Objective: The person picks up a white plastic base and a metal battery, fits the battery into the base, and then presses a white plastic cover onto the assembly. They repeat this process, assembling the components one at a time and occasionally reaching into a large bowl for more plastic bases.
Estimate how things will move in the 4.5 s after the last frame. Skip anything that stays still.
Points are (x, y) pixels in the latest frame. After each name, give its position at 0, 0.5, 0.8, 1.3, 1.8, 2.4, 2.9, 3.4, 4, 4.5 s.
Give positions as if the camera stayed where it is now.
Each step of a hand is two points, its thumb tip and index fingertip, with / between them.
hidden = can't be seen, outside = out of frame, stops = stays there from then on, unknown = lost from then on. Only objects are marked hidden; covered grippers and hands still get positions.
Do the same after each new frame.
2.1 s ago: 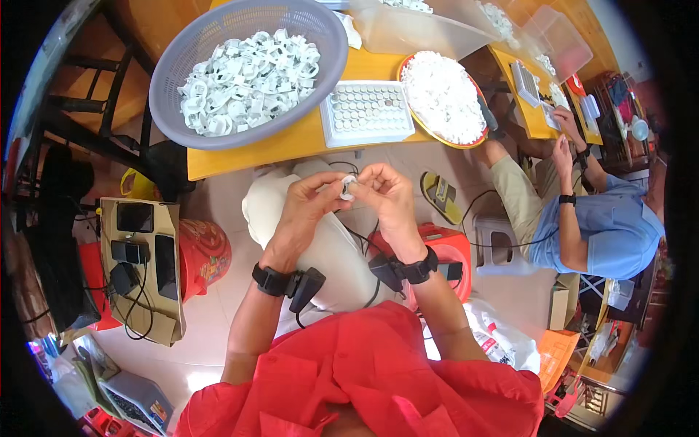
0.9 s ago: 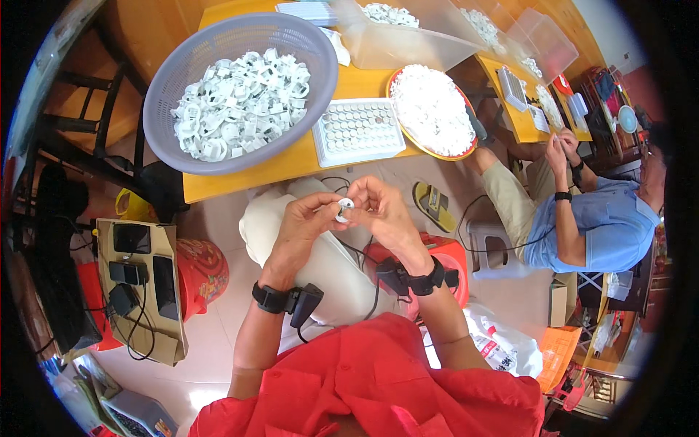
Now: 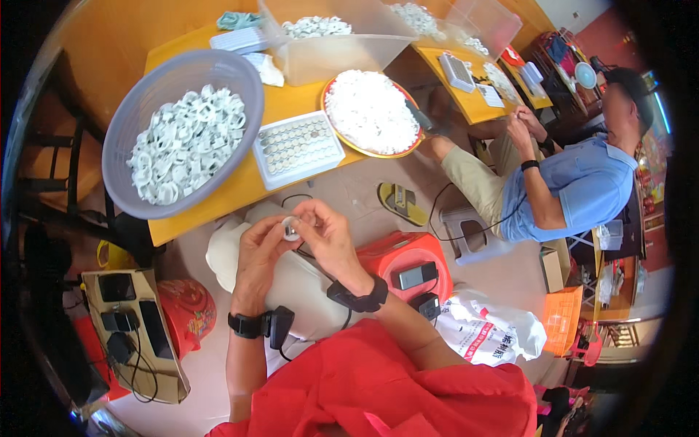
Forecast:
small white plastic cover: hidden hidden hidden (386, 112) (327, 189) (296, 226) (296, 228) (301, 223) stops
right hand: (295, 223)/(296, 214) (396, 130)/(399, 125) (385, 127)/(384, 121) (391, 117)/(385, 108) (335, 184)/(329, 184) (307, 225)/(301, 217) (307, 224)/(301, 218) (307, 226)/(303, 214) (304, 222)/(302, 217) (303, 222)/(306, 219)

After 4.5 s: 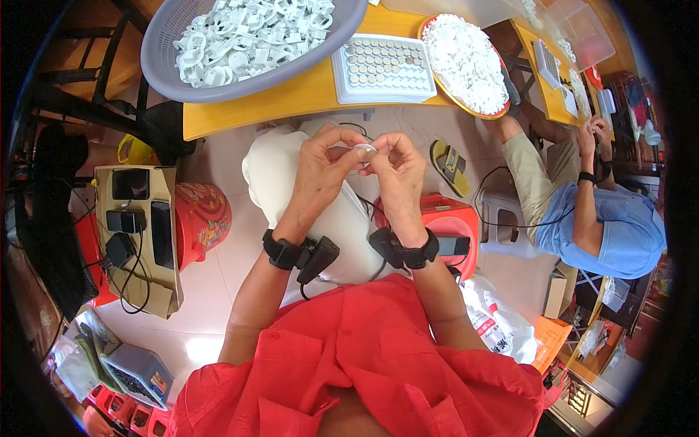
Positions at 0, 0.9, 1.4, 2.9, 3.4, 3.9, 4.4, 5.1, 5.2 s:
round white plastic base: (365, 153) (367, 149) (366, 155) (378, 123) hidden hidden hidden hidden hidden
round white plastic base: hidden hidden hidden hidden hidden hidden (356, 129) (345, 146) (348, 146)
left hand: (364, 150)/(365, 143) (363, 156)/(367, 135) (359, 165)/(363, 146) (350, 140)/(353, 121) (353, 140)/(361, 132) (354, 143)/(363, 136) (331, 136)/(352, 122) (331, 147)/(348, 130) (330, 142)/(349, 129)
right hand: (368, 150)/(371, 148) (376, 153)/(378, 146) (375, 161)/(376, 155) (391, 123)/(393, 124) (346, 3)/outside (333, 19)/(328, 19) (378, 147)/(372, 135) (355, 166)/(358, 150) (360, 164)/(369, 140)

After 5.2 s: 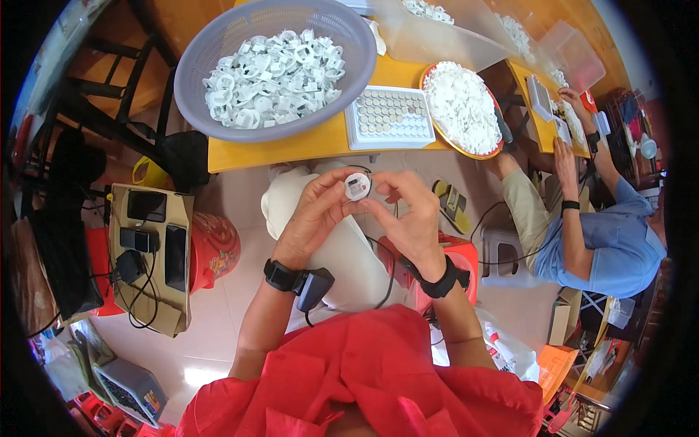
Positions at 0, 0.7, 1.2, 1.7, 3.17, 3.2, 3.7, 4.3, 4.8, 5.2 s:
right hand: (368, 203)/(376, 182) (367, 204)/(364, 175) (427, 140)/(428, 131) (404, 120)/(406, 116) (375, 195)/(373, 189) (375, 195)/(373, 189) (402, 187)/(398, 169) (428, 116)/(428, 110) (399, 171)/(398, 166) (378, 192)/(373, 180)

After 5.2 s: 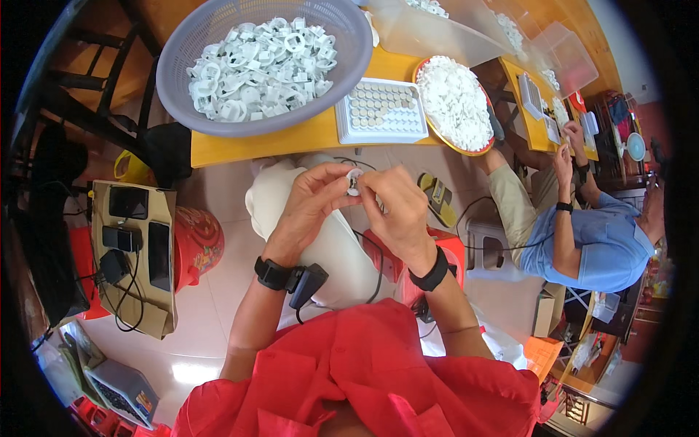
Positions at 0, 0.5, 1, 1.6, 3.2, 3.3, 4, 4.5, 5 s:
round white plastic base: (354, 182) (356, 183) (358, 187) (358, 188) (386, 206) (400, 224) (419, 215) (385, 214) (377, 218)
left hand: (345, 181)/(354, 170) (347, 184)/(356, 171) (351, 187)/(359, 176) (348, 184)/(359, 177) (245, 208)/(259, 173) (161, 246)/(178, 210) (204, 376)/(214, 375) (195, 356)/(208, 359) (193, 356)/(208, 359)
right hand: (369, 189)/(365, 178) (371, 187)/(369, 180) (363, 190)/(366, 185) (363, 187)/(364, 183) (386, 206)/(390, 199) (404, 226)/(409, 218) (421, 217)/(427, 211) (390, 216)/(392, 211) (380, 220)/(382, 216)

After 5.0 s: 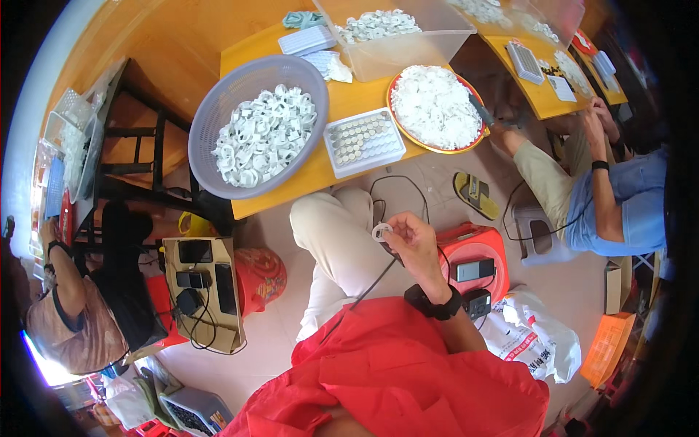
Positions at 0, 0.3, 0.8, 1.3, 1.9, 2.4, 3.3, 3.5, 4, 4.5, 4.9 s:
round white plastic base: (381, 233) (375, 234) (371, 235) (377, 238) (379, 237) (379, 235) (378, 232) (369, 229) (350, 234) (352, 225) (349, 225)
left hand: (253, 362)/(268, 366) (254, 363)/(270, 366) (256, 365)/(273, 368) (261, 361)/(279, 366) (256, 345)/(275, 351) (236, 310)/(255, 318) (275, 238)/(295, 233) (349, 222)/(364, 207) (343, 231)/(353, 226) (344, 222)/(355, 216) (340, 220)/(351, 215)
right hand: (384, 233)/(386, 230) (378, 235)/(380, 231) (376, 237)/(378, 233) (381, 238)/(382, 234) (383, 238)/(386, 233) (384, 236)/(387, 232) (383, 231)/(380, 224) (374, 227)/(376, 223) (424, 137)/(428, 131) (422, 87)/(424, 69) (426, 118)/(428, 91)

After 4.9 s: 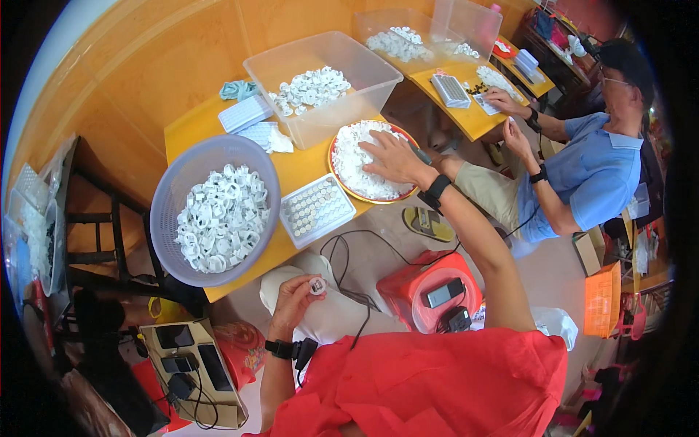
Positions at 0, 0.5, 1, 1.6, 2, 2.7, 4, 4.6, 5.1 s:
round white plastic base: (317, 286) (295, 291) (292, 288) (302, 295) (302, 295) (305, 292) (294, 294) (300, 283) (302, 289)
small white plastic cover: hidden hidden hidden hidden hidden (384, 159) (311, 263) (300, 281) (300, 290)
left hand: (308, 284)/(317, 277) (283, 285)/(293, 279) (283, 293)/(287, 278) (293, 296)/(299, 283) (293, 295)/(300, 284) (295, 291)/(303, 280) (278, 294)/(292, 282) (284, 281)/(294, 269) (290, 280)/(300, 270)
right hand: (366, 171)/(364, 144) (385, 166)/(380, 149) (389, 175)/(386, 166) (375, 175)/(370, 170) (377, 167)/(376, 162) (385, 162)/(385, 159) (320, 258)/(311, 256) (311, 281)/(299, 274) (309, 283)/(299, 281)

